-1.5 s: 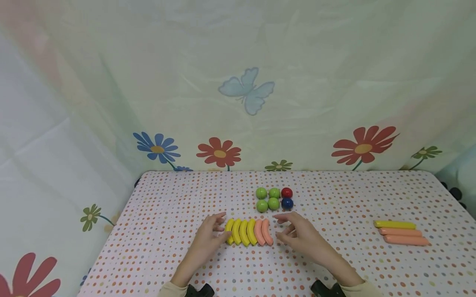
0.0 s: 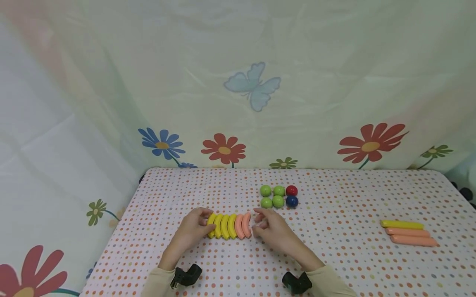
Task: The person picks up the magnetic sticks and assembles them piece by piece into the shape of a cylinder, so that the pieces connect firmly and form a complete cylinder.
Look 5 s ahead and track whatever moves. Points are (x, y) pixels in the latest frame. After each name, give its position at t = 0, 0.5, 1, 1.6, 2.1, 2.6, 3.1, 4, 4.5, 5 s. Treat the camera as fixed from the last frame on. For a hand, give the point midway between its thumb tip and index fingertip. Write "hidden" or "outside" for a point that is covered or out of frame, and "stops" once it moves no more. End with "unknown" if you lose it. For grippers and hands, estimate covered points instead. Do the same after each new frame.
pink curved magnetic stick: (245, 225) (245, 225) (254, 227) (264, 229) (268, 227) (272, 226) (272, 227) (292, 224) (312, 226) (313, 226)
blue magnetic ball: (292, 201) (292, 201) (292, 202) (293, 211) (293, 214) (286, 226) (285, 227) (312, 225) (332, 227) (333, 227)
left hand: (224, 219) (243, 203) (265, 221) (277, 231) (278, 229) (281, 229) (282, 229) (291, 217) (293, 203) (292, 204)
right hand: (264, 218) (298, 198) (301, 203) (301, 211) (299, 218) (292, 229) (291, 230) (315, 228) (336, 230) (337, 231)

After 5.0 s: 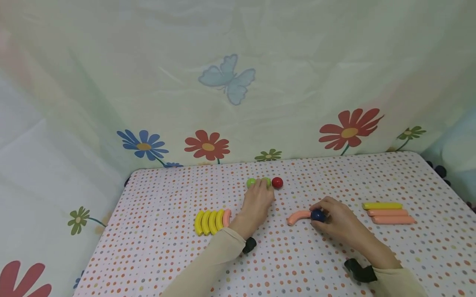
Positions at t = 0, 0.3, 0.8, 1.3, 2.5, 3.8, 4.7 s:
pink curved magnetic stick: (299, 215) (299, 215) (298, 212) (292, 209) (286, 216) (299, 212) (289, 215)
pink curved magnetic stick: (226, 218) (226, 218) (226, 218) (226, 218) (226, 218) (247, 222) (260, 213)
blue magnetic ball: (318, 215) (318, 216) (317, 215) (310, 216) (299, 235) (310, 232) (300, 234)
green magnetic ball: hidden hidden (271, 213) (276, 215) (270, 215) (284, 208) (273, 210)
left hand: (278, 196) (280, 199) (281, 217) (285, 217) (280, 215) (258, 223) (272, 214)
right hand: (321, 218) (322, 219) (321, 217) (314, 217) (291, 217) (305, 212) (291, 213)

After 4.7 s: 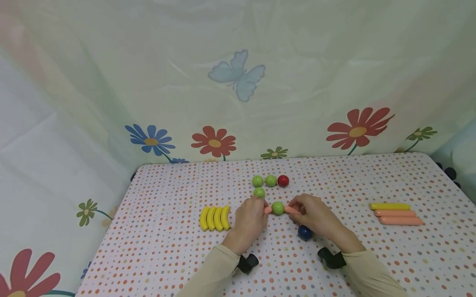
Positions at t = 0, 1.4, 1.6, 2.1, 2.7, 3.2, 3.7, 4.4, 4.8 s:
pink curved magnetic stick: (295, 213) hidden hidden (311, 226) (317, 225) (312, 224) (305, 223) (300, 230) (298, 233)
pink curved magnetic stick: (266, 210) (268, 210) (269, 210) (278, 203) (289, 199) (284, 199) stops
blue magnetic ball: (305, 233) (306, 235) (307, 234) (308, 239) (310, 238) (305, 238) (298, 238) (288, 240) (284, 243)
green magnetic ball: (278, 208) (278, 208) (279, 208) (296, 205) (307, 205) (301, 204) (295, 205) (295, 209) (295, 213)
green magnetic ball: (259, 193) (259, 193) (259, 193) (261, 194) (263, 204) stops
left hand: (277, 212) (278, 212) (277, 210) (272, 194) (275, 205) (277, 209) (278, 209) (256, 205) (244, 210)
right hand: (297, 212) (287, 211) (289, 211) (304, 209) (316, 207) (310, 208) (304, 207) (305, 211) (306, 214)

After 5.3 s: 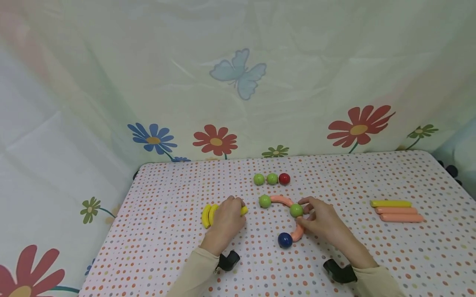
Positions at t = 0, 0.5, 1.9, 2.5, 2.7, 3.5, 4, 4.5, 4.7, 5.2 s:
yellow curved magnetic stick: (242, 211) (254, 206) (252, 208) stops
pink curved magnetic stick: (299, 231) (298, 232) (264, 236) (272, 236) stops
blue magnetic ball: (285, 240) (285, 240) (253, 230) stops
green magnetic ball: (296, 210) (296, 211) hidden hidden (286, 225) stops
left hand: (253, 213) (264, 207) (266, 205) (267, 204) (272, 200) (278, 201) (268, 206) stops
right hand: (309, 212) (309, 212) (264, 231) (280, 207) (288, 202) (289, 206) (294, 229) (295, 230) (294, 230) (296, 225)

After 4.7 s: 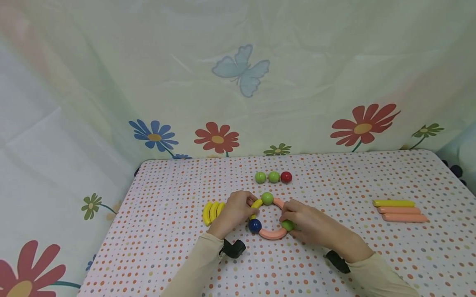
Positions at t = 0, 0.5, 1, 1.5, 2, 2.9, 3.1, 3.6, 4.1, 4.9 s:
yellow straight magnetic stick: (394, 203) (394, 203) (394, 203) (394, 203) (394, 203) (358, 194) (313, 192) (268, 183) stops
left hand: (268, 207) (269, 205) (269, 206) (281, 198) (281, 199) (267, 206) stops
right hand: (296, 229) (297, 225) (298, 226) (350, 205) (395, 198) (360, 196) (319, 194) (278, 180) (278, 181) (333, 186)

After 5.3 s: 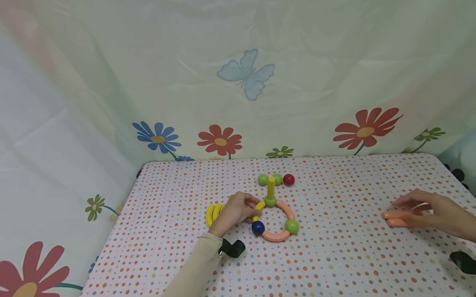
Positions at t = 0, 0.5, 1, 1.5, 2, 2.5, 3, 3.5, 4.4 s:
pink straight magnetic stick: (402, 214) (394, 207) (335, 200) (295, 211) stops
pink straight magnetic stick: (403, 223) (403, 223) (403, 223) (403, 223) (403, 223) (403, 223) (403, 223) (403, 223) (338, 201)
right hand: (406, 210) (398, 207) (340, 200) (304, 210) (303, 213) (303, 214) (321, 204) (392, 216) (337, 200)

